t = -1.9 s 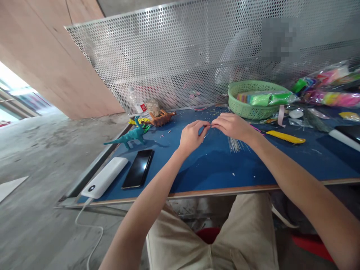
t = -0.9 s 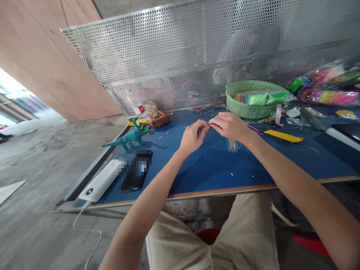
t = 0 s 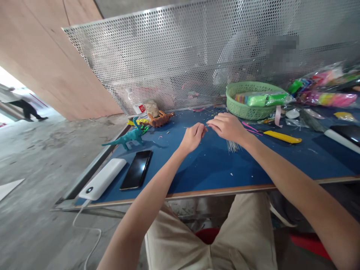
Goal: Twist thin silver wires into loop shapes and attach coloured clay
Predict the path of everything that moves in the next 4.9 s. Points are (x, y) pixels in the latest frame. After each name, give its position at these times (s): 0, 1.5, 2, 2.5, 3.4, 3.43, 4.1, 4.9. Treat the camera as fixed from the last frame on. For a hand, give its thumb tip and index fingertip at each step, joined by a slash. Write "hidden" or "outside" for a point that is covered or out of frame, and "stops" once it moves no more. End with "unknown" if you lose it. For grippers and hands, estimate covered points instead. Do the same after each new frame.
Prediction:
thin silver wire with loop: (206, 126) (206, 131) (207, 129) (208, 132) (208, 130) (208, 130) (207, 134) (207, 136)
left hand: (204, 125)/(206, 132) (204, 134)/(205, 135) (206, 131)/(206, 128) (204, 129)/(205, 130) (204, 129)/(209, 124) (204, 129)/(208, 124) (205, 125)/(202, 129) (207, 131)/(203, 130)
right hand: (210, 125)/(207, 124) (209, 129)/(210, 132) (210, 127)/(210, 129) (210, 128)/(210, 131) (211, 126)/(211, 129) (211, 126)/(211, 129) (213, 126)/(204, 126) (210, 127)/(205, 129)

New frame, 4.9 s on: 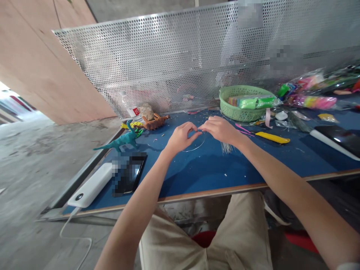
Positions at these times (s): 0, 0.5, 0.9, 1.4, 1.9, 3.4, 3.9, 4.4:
left hand: (200, 133)/(197, 133) (198, 133)/(197, 133) (197, 133)/(197, 132) (200, 131)/(198, 132) (198, 133)/(202, 137) (202, 132)/(204, 133) (203, 131)/(205, 129) (204, 131)/(205, 125)
right hand: (204, 130)/(199, 132) (204, 129)/(200, 131) (202, 130)/(201, 132) (204, 129)/(204, 131) (205, 129)/(204, 131) (205, 130)/(203, 132) (206, 126)/(206, 130) (207, 125)/(208, 128)

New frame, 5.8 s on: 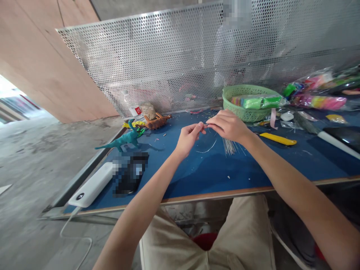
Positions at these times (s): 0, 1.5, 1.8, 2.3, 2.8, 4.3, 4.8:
thin silver wire with loop: (210, 137) (205, 127) (207, 128) (206, 132) (205, 132) (202, 125) (203, 131)
left hand: (204, 123)/(207, 131) (202, 124)/(202, 127) (205, 125)/(204, 129) (206, 126)/(205, 137) (204, 130)/(202, 135) (201, 128)/(202, 133) (203, 130)/(202, 138)
right hand: (211, 126)/(207, 125) (208, 128)/(202, 126) (209, 128)/(206, 129) (208, 128)/(204, 130) (205, 129)/(205, 129) (205, 129)/(205, 128) (205, 133)/(201, 130)

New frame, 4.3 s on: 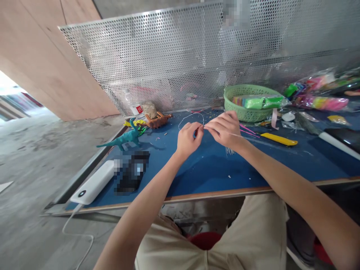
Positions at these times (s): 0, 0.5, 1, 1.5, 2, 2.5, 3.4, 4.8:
thin silver wire with loop: (203, 124) (205, 130) (206, 130) stops
left hand: (202, 128)/(203, 132) (204, 130)/(203, 137) (204, 131)/(205, 136) (206, 129)/(205, 128) (207, 131)/(206, 126) (206, 129)/(208, 127) (205, 130)/(205, 130) (205, 133)/(203, 137)
right hand: (206, 128)/(206, 128) (207, 132)/(202, 130) (209, 128)/(206, 130) (210, 129)/(206, 129) (210, 129)/(207, 132) (209, 127)/(208, 131) (209, 130)/(206, 132) (209, 130)/(209, 134)

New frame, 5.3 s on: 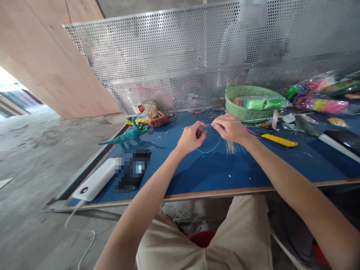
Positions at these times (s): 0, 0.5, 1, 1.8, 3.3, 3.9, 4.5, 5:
thin silver wire with loop: (210, 127) (206, 130) (209, 128) (207, 129) (206, 129) (209, 132) (207, 140) (212, 140)
left hand: (206, 132)/(206, 129) (203, 130)/(201, 133) (206, 131)/(206, 131) (205, 128)/(204, 130) (204, 130)/(205, 132) (207, 130)/(207, 135) (207, 142)/(205, 145) (212, 145)/(208, 147)
right hand: (213, 125)/(211, 129) (208, 127)/(209, 133) (210, 126)/(209, 129) (208, 126)/(209, 132) (207, 126)/(209, 135) (211, 130)/(209, 133) (209, 139)/(206, 143) (212, 140)/(210, 145)

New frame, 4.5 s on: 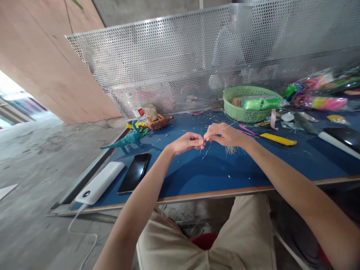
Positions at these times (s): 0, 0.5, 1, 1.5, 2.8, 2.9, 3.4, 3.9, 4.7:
thin silver wire with loop: (206, 141) (210, 141) (210, 133) (207, 126) (207, 126) (207, 125) (208, 127) (204, 123) (203, 125)
left hand: (205, 143)/(204, 147) (210, 146)/(206, 148) (209, 135)/(205, 137) (205, 126)/(202, 127) (205, 127)/(205, 128) (205, 126)/(204, 128) (202, 124)/(204, 129) stops
right hand: (207, 140)/(204, 145) (211, 141)/(209, 146) (211, 133)/(209, 137) (209, 125)/(206, 128) (209, 124)/(207, 128) (209, 124)/(207, 129) (211, 120)/(209, 125) (210, 122)/(210, 130) (205, 131)/(204, 127)

